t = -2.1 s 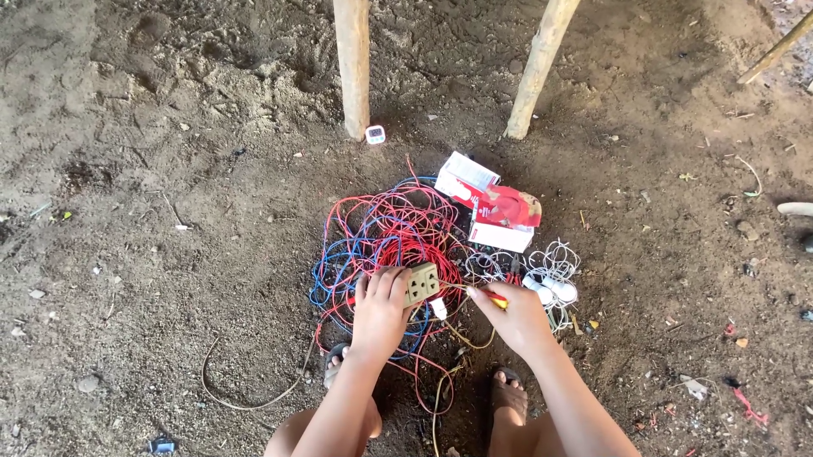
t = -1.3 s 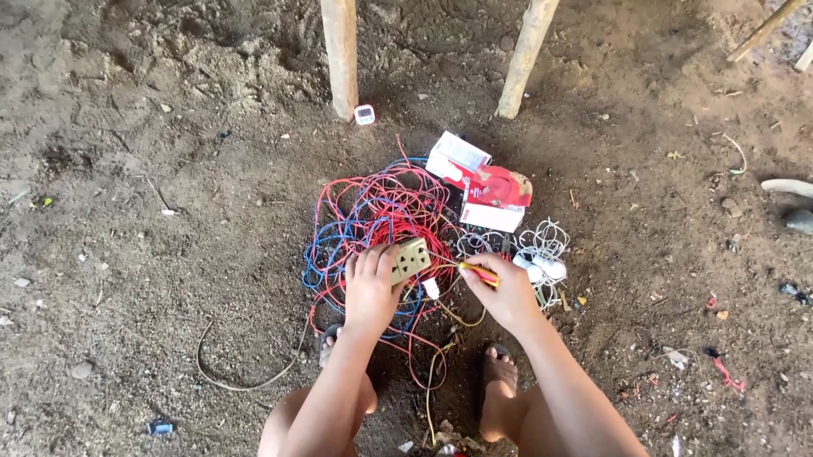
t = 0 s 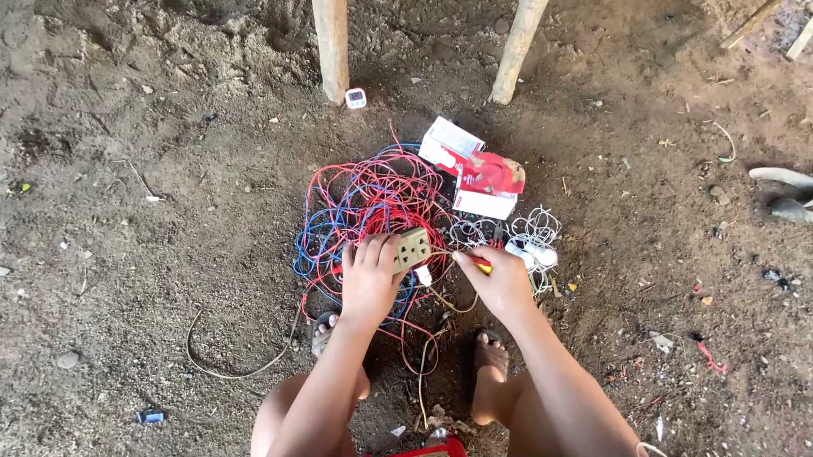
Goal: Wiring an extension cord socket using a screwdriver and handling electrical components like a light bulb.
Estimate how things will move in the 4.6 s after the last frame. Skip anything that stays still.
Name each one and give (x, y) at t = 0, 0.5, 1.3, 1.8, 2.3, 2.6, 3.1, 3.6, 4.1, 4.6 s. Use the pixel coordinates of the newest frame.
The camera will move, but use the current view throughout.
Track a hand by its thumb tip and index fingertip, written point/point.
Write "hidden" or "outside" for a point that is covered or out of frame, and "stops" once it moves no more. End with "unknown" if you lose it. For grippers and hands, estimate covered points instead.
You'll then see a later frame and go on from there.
yellow and red screwdriver: (469, 259) (454, 262) (452, 270) (456, 267) (448, 272) (446, 276) (453, 274) (455, 269) (456, 271) (455, 277)
left hand: (402, 269)/(395, 237) (389, 268)/(378, 234) (391, 270)/(384, 237) (390, 277)/(389, 242) (390, 279)/(387, 246) (389, 278)/(386, 245) (389, 276)/(385, 244) (388, 278)/(386, 244) (390, 278)/(388, 244) (396, 268)/(395, 242)
right hand: (458, 260)/(460, 261) (450, 266)/(450, 255) (446, 277)/(449, 265) (453, 270)/(459, 269) (447, 290)/(451, 270) (440, 286)/(449, 280) (442, 285)/(454, 267) (452, 281)/(459, 271) (447, 276)/(456, 274) (447, 281)/(455, 262)

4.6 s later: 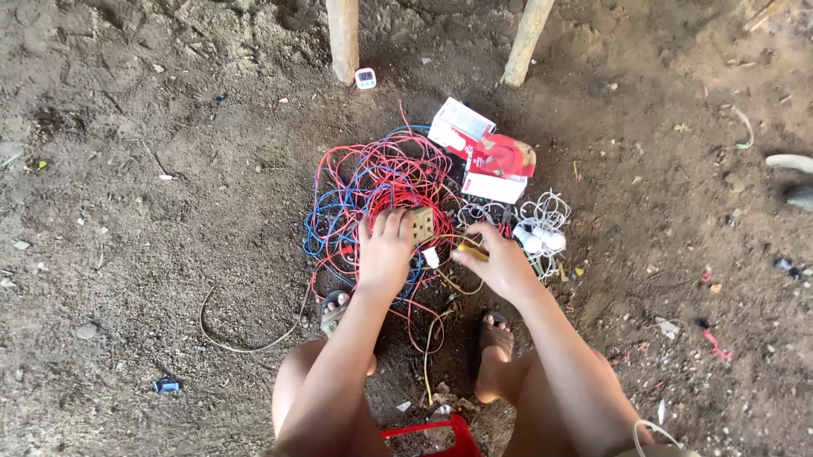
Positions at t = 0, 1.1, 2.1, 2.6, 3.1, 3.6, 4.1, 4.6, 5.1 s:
beige extension cord socket: (418, 225) (429, 228) (423, 239) stops
yellow and red screwdriver: (467, 250) (483, 241) (470, 242) stops
left hand: (409, 241)/(409, 214) (419, 252)/(417, 213) (412, 260)/(412, 225) (409, 260)/(409, 225) (411, 261)/(409, 225) stops
right hand: (460, 253)/(467, 235) (485, 252)/(478, 237) (476, 240)/(467, 237) (462, 252)/(468, 253) (461, 250)/(462, 243) (467, 253)/(473, 252) (470, 248)/(465, 242) (469, 253)/(475, 253) (477, 247)/(470, 244)

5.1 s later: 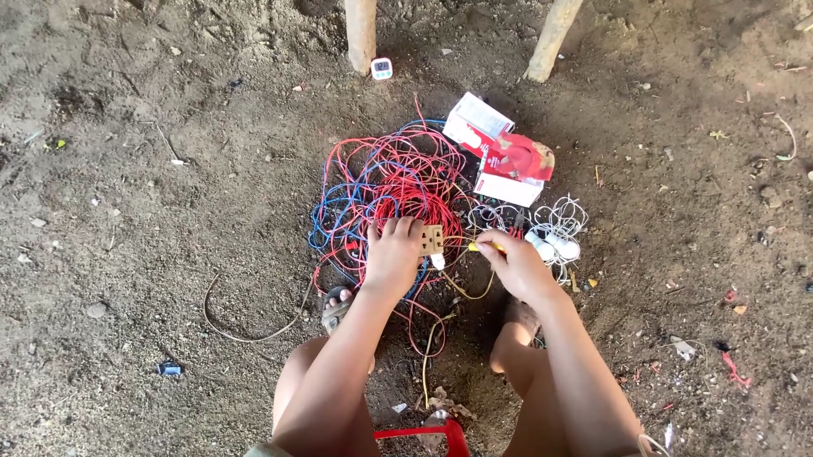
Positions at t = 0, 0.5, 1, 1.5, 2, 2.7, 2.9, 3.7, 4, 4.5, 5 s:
yellow and red screwdriver: (478, 248) (475, 250) (486, 245) (480, 252) (482, 249) (481, 246) (476, 247) (471, 261) (469, 269) (471, 268) (483, 256)
right hand: (481, 251)/(474, 247) (474, 265)/(472, 246) (486, 244)/(497, 261) (481, 255)/(482, 254) (484, 252)/(478, 243) (486, 251)/(482, 243) (478, 249)/(471, 240) (471, 263)/(478, 268) (475, 265)/(470, 265) (469, 287)/(479, 268) (482, 258)/(493, 265)

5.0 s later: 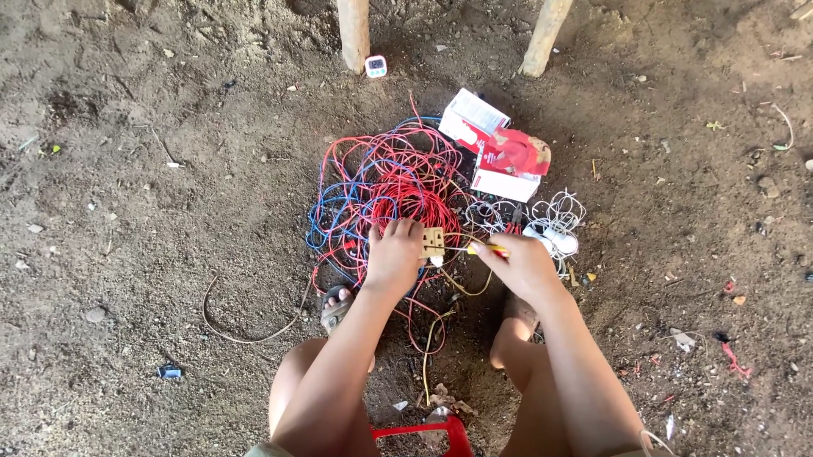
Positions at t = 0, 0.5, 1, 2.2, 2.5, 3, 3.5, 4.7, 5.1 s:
left hand: (420, 262)/(419, 228) (419, 262)/(417, 227) (418, 263)/(418, 228) (420, 266)/(421, 232) (419, 266)/(420, 231) (420, 268)/(421, 232) (425, 267)/(421, 230) (421, 263)/(424, 213) (430, 266)/(427, 211)
right hand: (477, 251)/(488, 258) (473, 249)/(480, 248) (469, 254)/(466, 240) (476, 239)/(472, 246) (469, 258)/(463, 243) (468, 249)/(469, 238) (488, 234)/(488, 244) (463, 262)/(465, 248) (472, 252)/(469, 245)

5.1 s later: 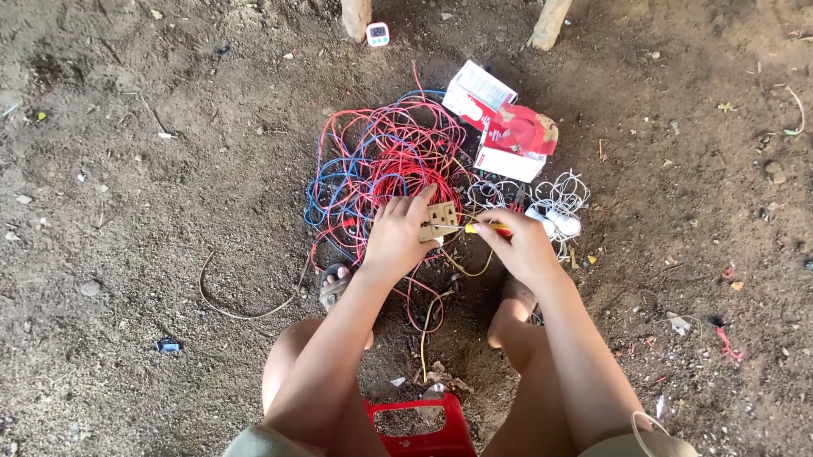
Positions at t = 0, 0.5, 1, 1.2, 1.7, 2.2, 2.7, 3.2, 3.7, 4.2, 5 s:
yellow and red screwdriver: (476, 228) (479, 223) (487, 226) (488, 223) (488, 222) (486, 225) (494, 228) (486, 229) (480, 226) (482, 224) (478, 230)
left hand: (433, 245)/(432, 187) (444, 234)/(425, 182) (444, 237)/(430, 183) (441, 237)/(429, 184) (444, 242)/(439, 188) (441, 239)/(437, 204) (442, 238)/(438, 203) (441, 242)/(439, 205) (438, 241)/(436, 204) stops
right hand: (479, 231)/(476, 224) (481, 235)/(483, 219) (493, 230)/(495, 220) (497, 224)/(497, 216) (494, 224)/(495, 213) (491, 227)/(495, 223) (502, 222)/(506, 232) (491, 223)/(487, 219) (487, 236)/(484, 218) (490, 227)/(488, 223) (475, 241)/(480, 227)

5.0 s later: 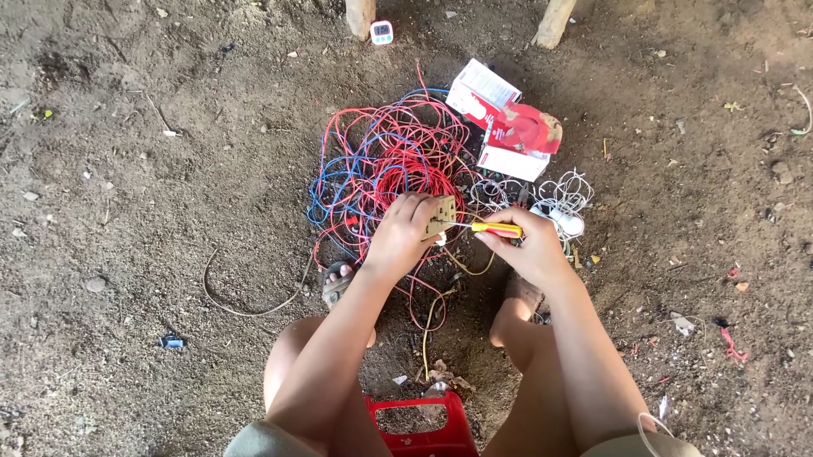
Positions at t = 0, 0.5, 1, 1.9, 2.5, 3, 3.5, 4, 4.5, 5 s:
yellow and red screwdriver: (481, 227) (498, 222) (484, 230) (475, 238) (471, 233) (488, 223) (483, 225) (476, 225) stops
right hand: (478, 238)/(483, 225) (502, 221)/(505, 216) (483, 237)/(487, 222) (475, 247)/(476, 238) (472, 245)/(477, 230) (493, 219)/(496, 230) (486, 226)/(490, 226) (480, 237)/(477, 220) (480, 229)/(483, 240) (478, 239)/(485, 225)

